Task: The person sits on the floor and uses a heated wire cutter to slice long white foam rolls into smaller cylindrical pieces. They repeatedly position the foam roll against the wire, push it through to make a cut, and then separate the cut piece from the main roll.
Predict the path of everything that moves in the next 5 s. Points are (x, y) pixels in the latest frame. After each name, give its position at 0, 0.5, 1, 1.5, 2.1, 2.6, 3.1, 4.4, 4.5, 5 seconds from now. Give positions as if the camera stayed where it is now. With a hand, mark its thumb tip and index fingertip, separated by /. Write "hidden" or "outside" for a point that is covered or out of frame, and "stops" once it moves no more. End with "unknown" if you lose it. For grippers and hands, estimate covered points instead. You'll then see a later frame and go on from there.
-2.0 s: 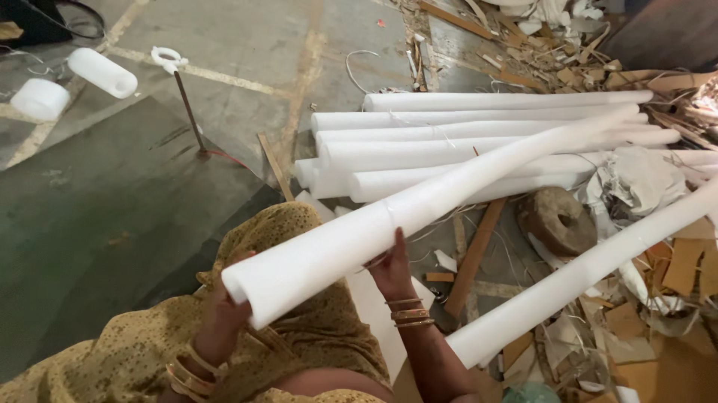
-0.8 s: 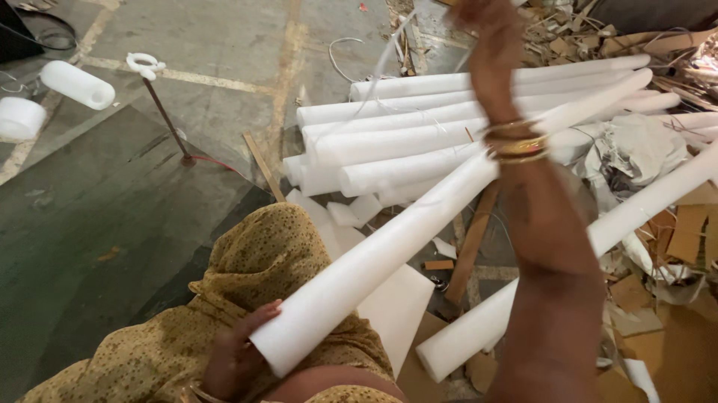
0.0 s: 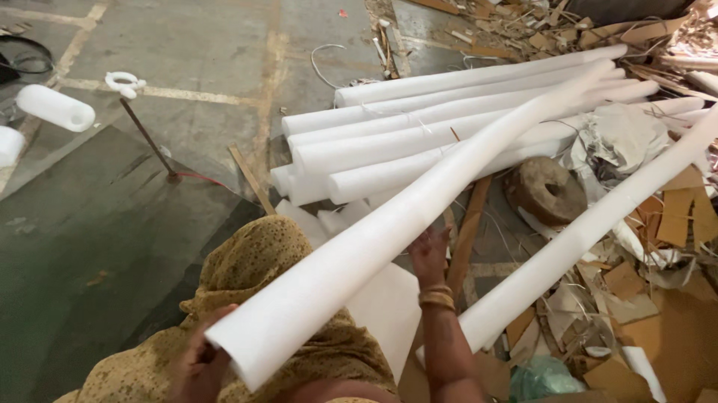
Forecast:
long white foam roll: (421, 201) (342, 212) (278, 172) (141, 117) outside outside outside outside outside outside
left hand: (234, 343)/(230, 314) outside/(97, 372) (109, 364)/(114, 330) (111, 331)/(31, 304) (104, 279)/outside (97, 288)/outside (62, 255)/outside outside outside outside
right hand: (452, 228)/(423, 216) (419, 171)/(395, 140) (360, 82)/(343, 44) (152, 93)/(216, 8) outside (121, 329)/(116, 289) (94, 306)/(107, 261) (58, 285)/(71, 245) (53, 289)/(67, 249) (23, 309)/(42, 263)

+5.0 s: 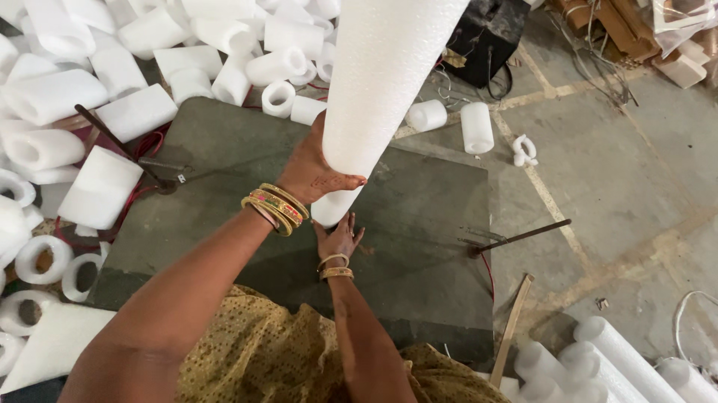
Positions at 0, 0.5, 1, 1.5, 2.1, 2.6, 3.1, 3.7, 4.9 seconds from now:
long white foam roll: (376, 84) (396, 90) (429, 100) (451, 105) (461, 104) (455, 98) (431, 70) (261, 273) (152, 327)
left hand: (365, 186)/(344, 107) (383, 188)/(364, 111) (415, 190)/(398, 113) (433, 194)/(413, 115) (440, 192)/(420, 115) (435, 179)/(417, 106) (448, 128)/(421, 58) (217, 283)/(208, 224) (138, 333)/(155, 298)
right hand: (313, 220)/(347, 208) (323, 220)/(360, 209) (346, 224)/(382, 214) (357, 227)/(392, 218) (365, 227)/(396, 218) (368, 219)/(394, 211) (357, 262)/(376, 248) (303, 354)/(351, 286) (500, 342)/(529, 318)

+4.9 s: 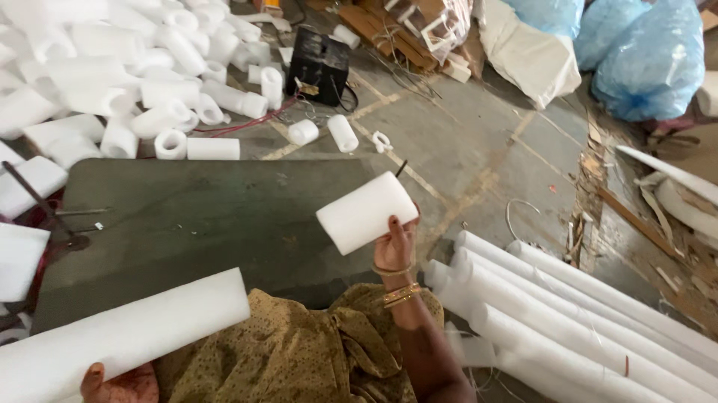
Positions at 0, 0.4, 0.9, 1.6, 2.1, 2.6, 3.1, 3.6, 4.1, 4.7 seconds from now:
long white foam roll: (118, 334) (109, 337) (148, 327) (236, 336) hidden hidden hidden hidden hidden (248, 356)
short white foam tube piece: (367, 213) (359, 215) (344, 231) (307, 256) (305, 275) (288, 284) (286, 287) (287, 285) (287, 259) (288, 265)
left hand: (109, 333)/(108, 314) (102, 339)/(106, 314) (115, 320)/(121, 300) (235, 301)/(231, 286) (303, 304)/(296, 253) (291, 317)/(284, 270) (284, 322)/(277, 272) (287, 315)/(273, 267) (278, 276)/(250, 250) (280, 274)/(262, 240)
right hand: (392, 218)/(404, 201) (385, 224)/(400, 206) (350, 241)/(371, 224) (323, 271)/(338, 264) (324, 277)/(326, 269) (305, 292)/(306, 281) (300, 301)/(302, 286) (300, 297)/(301, 284) (309, 276)/(312, 263) (318, 268)/(310, 262)

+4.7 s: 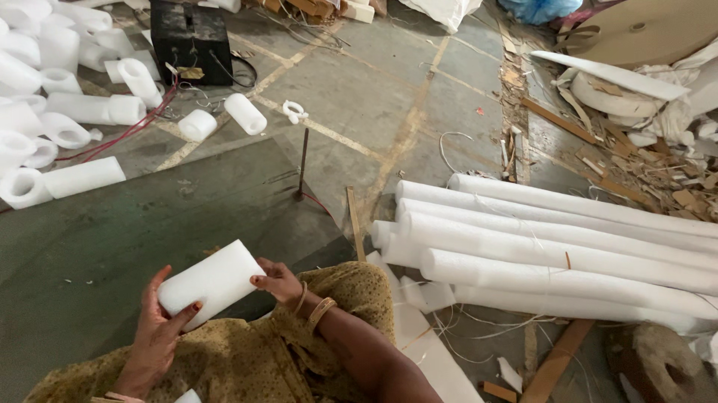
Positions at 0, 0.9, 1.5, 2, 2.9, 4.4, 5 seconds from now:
short white foam tube piece: (211, 284) (249, 268) (231, 271) (228, 266) (209, 234) (202, 222) (204, 227)
short white foam tube piece: hidden (191, 314) (202, 329) (209, 325) (214, 323) (213, 332) (213, 331)
left hand: (198, 301)/(168, 268) (203, 311)/(182, 277) (216, 327)/(205, 286) (219, 331)/(213, 285) (219, 335)/(214, 294) (215, 341)/(210, 303) (215, 341)/(210, 302)
right hand: (249, 274)/(241, 270) (241, 286)/(258, 266) (225, 292)/(241, 244) (217, 283)/(235, 238) (197, 247)/(221, 217) stops

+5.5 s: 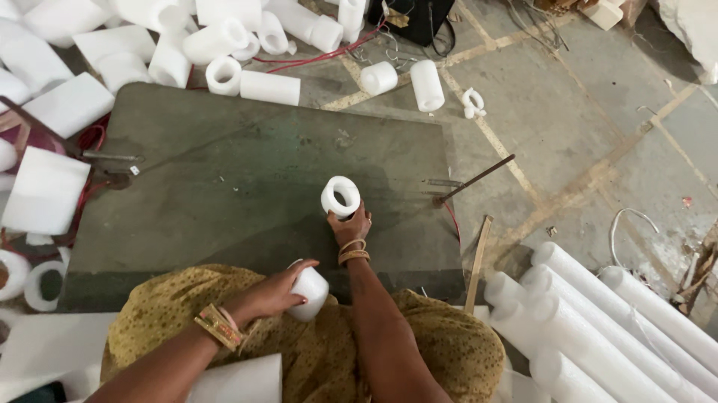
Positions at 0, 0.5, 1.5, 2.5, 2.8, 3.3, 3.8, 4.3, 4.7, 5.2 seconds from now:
long white foam roll: (230, 381) (230, 381) (230, 381) (230, 381) (230, 381) (230, 381) (230, 381) outside outside (73, 314)
short white foam tube piece: (340, 197) (348, 224) (336, 223) (330, 278) (319, 274) hidden hidden hidden hidden hidden
short white foam tube piece: (306, 291) (286, 253) (310, 268) (289, 258) (317, 240) hidden hidden hidden hidden hidden
left hand: (308, 302)/(320, 259) (293, 251)/(284, 208) (310, 291)/(300, 219) (306, 264)/(283, 218) (288, 243)/(257, 208) (265, 230)/(250, 209) (198, 206)/(178, 188) outside outside outside
right hand: (327, 207)/(352, 189) (348, 223)/(371, 209) (332, 251)/(340, 233) (325, 274)/(304, 255) (324, 269)/(318, 252) (299, 59)/outside (263, 391)/(257, 331) outside/(245, 351) outside/(252, 347) (293, 316)/(315, 269)

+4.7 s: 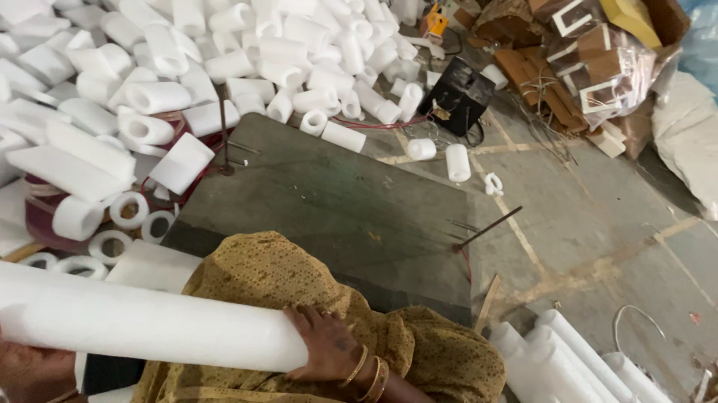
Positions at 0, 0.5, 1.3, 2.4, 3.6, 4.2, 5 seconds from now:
long white foam roll: (140, 322) (197, 219) (458, 141) (440, 146) (427, 138) (409, 130) (396, 123)
left hand: (30, 311)/(26, 299) (164, 222)/(157, 211) (449, 207)/(433, 145) (417, 216)/(405, 174) (417, 191)/(403, 151) (406, 181)/(394, 143) (403, 169)/(388, 136)
right hand: (288, 379)/(291, 304) (323, 299)/(354, 257) (361, 254)/(394, 245) (366, 241)/(396, 235) (359, 230)/(387, 226) (351, 225)/(379, 220) (344, 217)/(376, 214)

